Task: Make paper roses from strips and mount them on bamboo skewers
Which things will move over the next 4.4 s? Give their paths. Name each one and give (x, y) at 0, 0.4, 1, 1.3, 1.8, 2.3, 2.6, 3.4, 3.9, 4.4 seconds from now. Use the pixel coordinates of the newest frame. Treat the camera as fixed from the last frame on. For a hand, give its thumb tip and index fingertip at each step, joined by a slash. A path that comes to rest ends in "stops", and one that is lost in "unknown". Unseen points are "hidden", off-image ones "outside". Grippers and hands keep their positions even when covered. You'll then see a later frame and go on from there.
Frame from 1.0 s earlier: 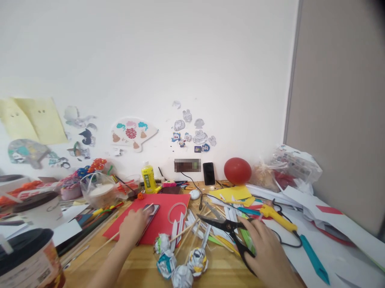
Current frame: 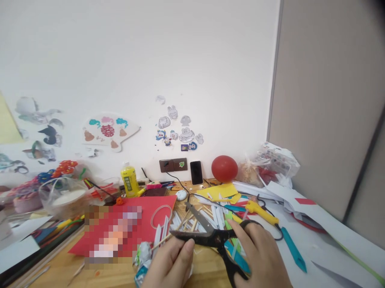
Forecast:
black scissors: (217, 238) (220, 242) (219, 234) (224, 223) (224, 227) (225, 227) (226, 229) (227, 229) (227, 230) (226, 233)
left hand: (198, 239)/(190, 261) (198, 240)/(195, 261) (200, 221)/(189, 250) (200, 213)/(199, 220) (206, 226)/(206, 230) (202, 224)/(206, 224) (202, 229)/(204, 242) (203, 225)/(203, 239) (203, 228)/(208, 234) (199, 228)/(199, 246)
right hand: (247, 264)/(232, 223) (251, 259)/(237, 230) (249, 247)/(235, 225) (252, 242)/(240, 219) (251, 252)/(238, 215) (251, 251)/(237, 215) (254, 253)/(241, 216) (253, 250)/(240, 215) (254, 253)/(240, 218) (252, 245)/(243, 226)

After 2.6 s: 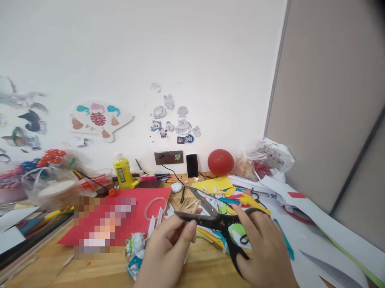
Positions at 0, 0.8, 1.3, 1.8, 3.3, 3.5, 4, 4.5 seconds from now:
left hand: (197, 222)/(198, 234) (198, 218)/(197, 232) (197, 221)/(202, 227) (194, 221)/(193, 238) (196, 219)/(189, 240) (196, 219)/(185, 239) (194, 215)/(179, 234) (194, 207)/(188, 225)
right hand: (247, 244)/(236, 209) (246, 242)/(236, 208) (247, 245)/(235, 211) (246, 237)/(238, 219) (248, 236)/(236, 215) (248, 235)/(238, 216) (249, 236)/(236, 219) (241, 234)/(229, 218)

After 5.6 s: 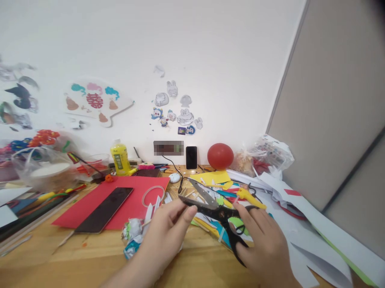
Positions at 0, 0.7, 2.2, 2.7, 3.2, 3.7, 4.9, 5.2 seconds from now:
black scissors: (221, 214) (220, 214) (220, 211) (220, 216) (213, 216) (218, 208) (219, 215) (219, 215)
left hand: (197, 205)/(193, 223) (193, 205)/(182, 223) (204, 206)/(198, 209) (197, 208)/(195, 216) (192, 206)/(179, 223) (191, 196)/(190, 196) (197, 207)/(194, 218) (195, 204)/(184, 221)
right hand: (241, 224)/(235, 205) (246, 226)/(236, 208) (245, 228)/(234, 200) (240, 224)/(237, 209) (239, 228)/(228, 211) (241, 230)/(233, 201) (237, 222)/(235, 207) (238, 223)/(236, 211)

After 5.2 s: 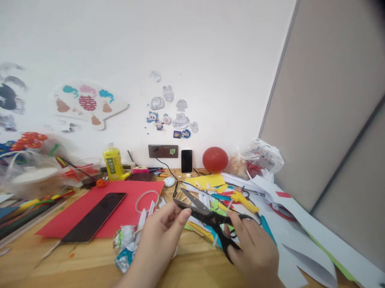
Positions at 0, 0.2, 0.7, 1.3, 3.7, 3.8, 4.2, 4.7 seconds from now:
yellow hot glue gun: (244, 202) (244, 202) (244, 202) (244, 202) (253, 188) (252, 189) (266, 185) (249, 182)
white and yellow paper rose: (170, 252) (170, 252) (170, 252) hidden (173, 238) (173, 229) (167, 189) (142, 176)
bamboo skewer: hidden hidden hidden hidden (115, 248) (122, 243) (148, 223) (112, 227)
left hand: (190, 209)/(179, 226) (189, 206)/(178, 222) (191, 205)/(189, 203) (193, 211)/(187, 221) (169, 246)/(179, 242) (170, 236)/(178, 228) (166, 195)/(166, 187) (135, 168)/(139, 182)
right hand: (232, 227)/(230, 215) (233, 228)/(227, 215) (232, 232)/(224, 205) (231, 222)/(228, 207) (250, 183)/(246, 187) (250, 182)/(246, 187) (269, 176)/(255, 180) (247, 186)/(247, 182)

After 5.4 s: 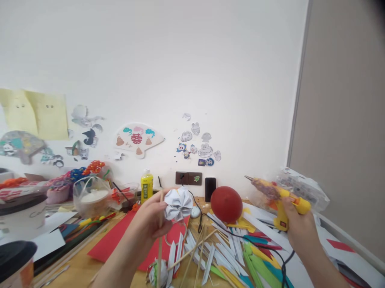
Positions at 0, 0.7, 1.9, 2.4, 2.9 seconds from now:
yellow hot glue gun: (283, 200) (273, 243) (270, 216) hidden hidden
white and yellow paper rose: (178, 204) (199, 209) (189, 199) stops
bamboo skewer: (161, 240) (175, 248) (168, 242) (164, 243) (165, 256)
left hand: (172, 202)/(181, 196) (195, 209)/(194, 197) (189, 197)/(185, 190) (184, 197)/(183, 190) (183, 197)/(182, 193)
right hand: (281, 195)/(276, 193) (286, 266)/(258, 235) (256, 222)/(250, 210) unknown

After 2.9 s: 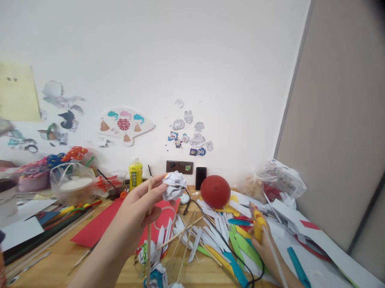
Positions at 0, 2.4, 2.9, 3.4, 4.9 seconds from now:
white and yellow paper rose: (174, 185) (145, 174) (151, 176) (153, 177) (174, 177)
bamboo skewer: (149, 240) hidden hidden (215, 196) (196, 208)
left hand: (171, 183)/(170, 179) (136, 176)/(141, 164) (140, 181)/(142, 165) (148, 182)/(148, 164) (182, 208)/(182, 178)

